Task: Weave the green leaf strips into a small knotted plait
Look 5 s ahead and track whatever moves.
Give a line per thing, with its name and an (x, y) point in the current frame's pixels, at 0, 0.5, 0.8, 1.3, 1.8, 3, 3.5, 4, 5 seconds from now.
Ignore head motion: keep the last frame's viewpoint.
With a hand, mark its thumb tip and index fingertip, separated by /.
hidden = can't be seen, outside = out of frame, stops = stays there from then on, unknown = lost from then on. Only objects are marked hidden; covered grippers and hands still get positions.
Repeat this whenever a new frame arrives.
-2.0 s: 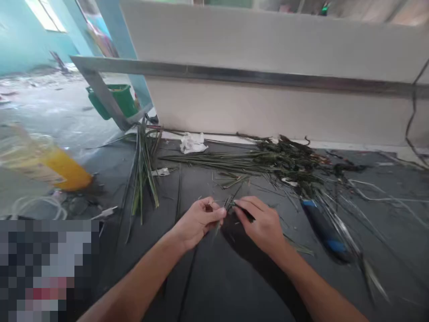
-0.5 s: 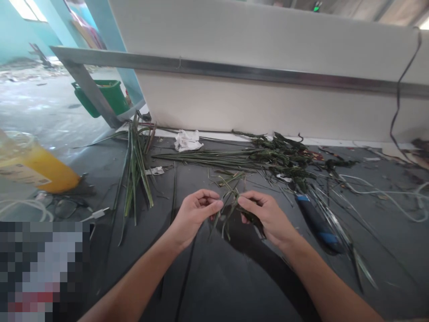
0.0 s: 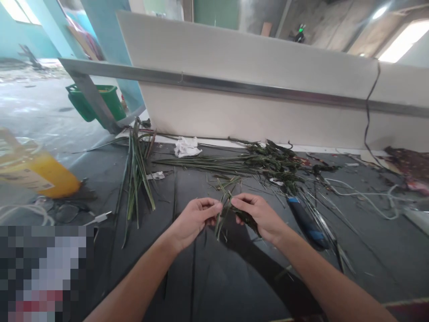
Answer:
left hand: (227, 207)/(223, 211) (228, 208)/(223, 213) (227, 209)/(223, 216) (226, 207)/(219, 213) (227, 213)/(219, 220) (229, 215)/(219, 220) (226, 207)/(215, 212) (231, 219)/(227, 216) (227, 206)/(220, 207)
right hand: (231, 201)/(231, 206) (229, 205)/(228, 209) (231, 204)/(230, 209) (231, 204)/(230, 207) (231, 203)/(230, 206) (232, 203)/(231, 206) (231, 204)/(230, 206) (229, 207)/(228, 210) (226, 211)/(225, 214)

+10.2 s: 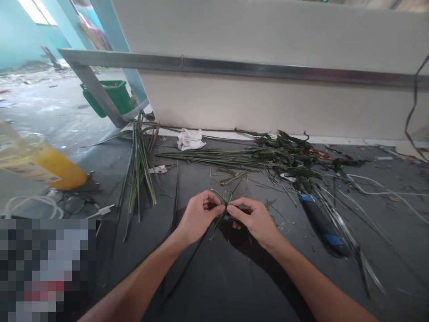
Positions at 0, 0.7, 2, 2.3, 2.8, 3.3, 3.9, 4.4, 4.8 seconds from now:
left hand: (225, 208)/(220, 205) (224, 208)/(222, 205) (229, 214)/(225, 209) (227, 213)/(225, 210) (226, 210)/(229, 206) (223, 202)/(223, 202) (222, 200)/(222, 198) stops

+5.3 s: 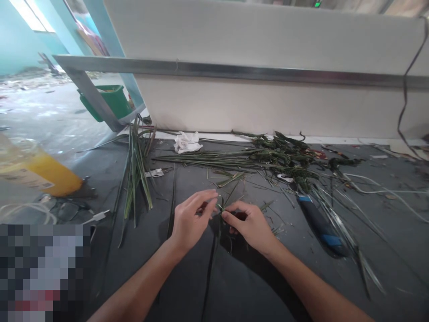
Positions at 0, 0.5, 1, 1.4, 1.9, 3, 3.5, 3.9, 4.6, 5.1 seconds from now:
left hand: (215, 202)/(218, 198) (214, 202)/(220, 201) (212, 206)/(222, 203) (212, 207)/(222, 203) (211, 205)/(220, 204) (218, 202)/(215, 194) (226, 214)/(223, 205) (226, 216)/(225, 205) (226, 212)/(225, 203) (226, 215)/(227, 206)
right hand: (223, 214)/(223, 218) (222, 214)/(224, 217) (222, 215)/(223, 218) (222, 215)/(223, 218) (222, 215)/(223, 218) (223, 212)/(225, 216) (227, 207)/(227, 210) (227, 205)/(227, 208) stops

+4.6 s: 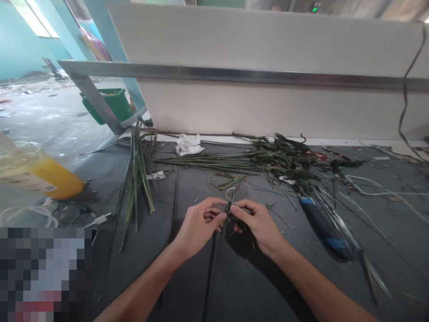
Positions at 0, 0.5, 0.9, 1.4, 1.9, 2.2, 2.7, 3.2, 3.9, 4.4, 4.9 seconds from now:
small green leaf-strip plait: (229, 209) (229, 212) (224, 212) (224, 214) (223, 217) stops
left hand: (229, 216)/(227, 206) (228, 218)/(229, 209) (219, 203)/(221, 200) (219, 208)/(224, 206) (216, 214)/(226, 211) (216, 211)/(224, 210) (220, 216)/(226, 211) (222, 211)/(223, 211) (220, 207)/(222, 206) (220, 209)/(223, 207) (222, 209)/(225, 209)
right hand: (230, 207)/(230, 211) (231, 207)/(231, 211) (226, 214)/(226, 219) (224, 216)/(225, 221) (223, 216)/(224, 221) (223, 218)/(224, 221) stops

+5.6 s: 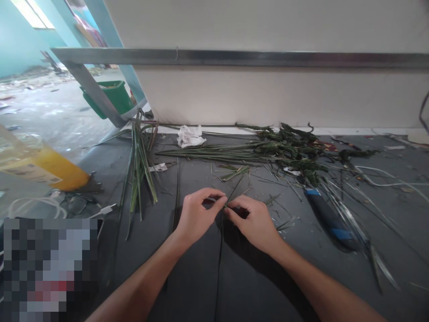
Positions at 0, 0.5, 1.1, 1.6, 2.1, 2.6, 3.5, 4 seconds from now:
small green leaf-strip plait: (225, 208) (225, 208) (224, 207) (229, 201) (229, 201) (229, 200) (226, 207) (226, 205)
left hand: (224, 199)/(226, 198) (224, 199)/(225, 198) (223, 197)/(228, 193) (230, 210)/(227, 196) (231, 212)/(229, 197) (227, 202)/(226, 190) (223, 201)/(226, 203) (212, 202)/(226, 204)
right hand: (228, 209)/(227, 215) (228, 210)/(227, 215) (227, 208)/(227, 213) (231, 200)/(231, 203) (232, 198)/(232, 203) (230, 201)/(231, 206) (230, 208)/(227, 213) (230, 208)/(230, 214)

